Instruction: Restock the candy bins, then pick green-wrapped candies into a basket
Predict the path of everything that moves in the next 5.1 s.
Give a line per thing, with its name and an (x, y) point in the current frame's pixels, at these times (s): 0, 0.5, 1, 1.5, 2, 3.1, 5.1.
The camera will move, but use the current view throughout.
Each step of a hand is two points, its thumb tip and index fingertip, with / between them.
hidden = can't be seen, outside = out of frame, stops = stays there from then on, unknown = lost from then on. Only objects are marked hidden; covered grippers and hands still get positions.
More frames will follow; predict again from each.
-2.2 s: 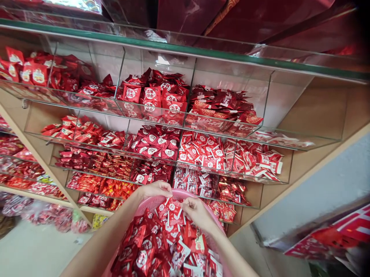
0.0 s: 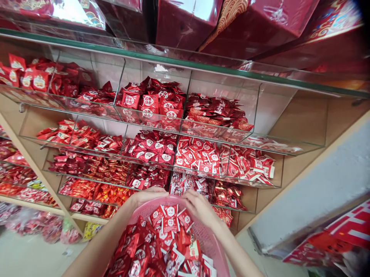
red candy packet with white circle: hidden hidden (204, 165) (196, 183) (181, 198) hidden (168, 202)
right hand: (186, 200)/(181, 202) (204, 167)/(203, 164) (205, 167)/(204, 164) (201, 180)/(202, 182) (186, 211)/(181, 208) unknown

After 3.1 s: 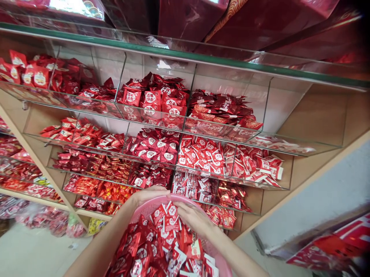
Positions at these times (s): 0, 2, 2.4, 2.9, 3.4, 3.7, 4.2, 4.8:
pink plastic basket of candies: (166, 241) hidden (163, 246) (163, 246) (163, 246) (163, 247) (162, 249) (164, 244)
red candy packet with white circle: hidden (171, 202) (182, 204) (180, 212) (185, 215) (183, 220) (180, 227) (179, 226)

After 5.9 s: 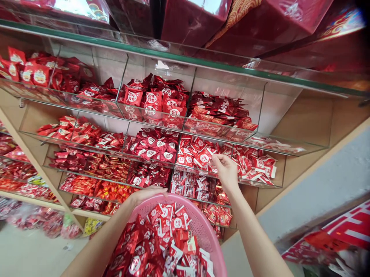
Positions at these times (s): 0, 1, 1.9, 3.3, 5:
red candy packet with white circle: (204, 158) (172, 237) (175, 239) (170, 242) (167, 242)
right hand: (213, 156)/(211, 158) (176, 235)/(182, 231) (178, 241)/(182, 235) (181, 243)/(177, 245) (187, 162)/(192, 160)

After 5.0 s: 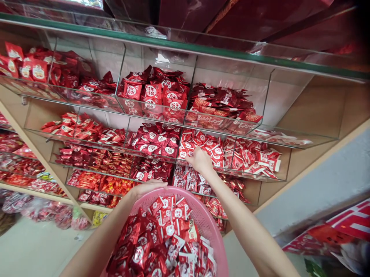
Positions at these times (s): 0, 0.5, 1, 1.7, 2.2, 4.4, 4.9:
red candy packet with white circle: (190, 154) (180, 187) (174, 231) (178, 214) stops
red candy packet with white circle: hidden hidden hidden hidden (199, 154) (162, 221) (162, 221)
right hand: (188, 156)/(194, 154) (186, 196)/(189, 194) (184, 234)/(176, 227) (197, 169)/(195, 170) (203, 157)/(202, 157) (192, 168)/(186, 166) (198, 160)/(193, 152)

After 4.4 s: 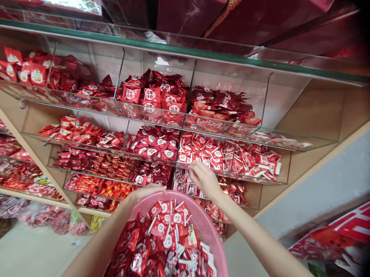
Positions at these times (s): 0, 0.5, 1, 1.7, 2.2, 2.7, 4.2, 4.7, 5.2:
pink plastic basket of candies: (165, 239) (170, 240) (174, 241) (165, 237) (165, 232) (163, 227) stops
red candy packet with white circle: hidden hidden hidden (197, 157) (197, 168) (172, 196) (178, 195) (179, 204) (177, 202)
right hand: (192, 172)/(186, 170) (197, 163)/(192, 155) (198, 162)/(189, 153) (196, 164)/(195, 154) (195, 174)/(200, 161) (171, 202)/(171, 186) (185, 195)/(186, 200) (185, 203)/(187, 206) (189, 186)/(191, 196)

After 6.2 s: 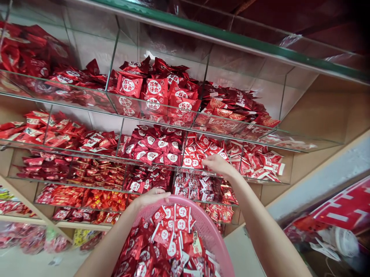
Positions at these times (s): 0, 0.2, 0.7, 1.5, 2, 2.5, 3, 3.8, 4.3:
red candy packet with white circle: (205, 162) (210, 161) (175, 198) (158, 213) stops
red candy packet with white circle: hidden hidden hidden hidden hidden hidden (200, 161) (176, 207) (171, 207)
left hand: (171, 194)/(169, 203) (171, 194)/(169, 203) (167, 185)/(168, 202) stops
right hand: (202, 163)/(209, 167) (208, 161)/(214, 166) (187, 199)/(188, 203) (168, 204)/(173, 210) (189, 160)/(195, 169) (186, 160)/(193, 167) (198, 160)/(204, 165) (177, 206)/(179, 206) (172, 205)/(174, 207)

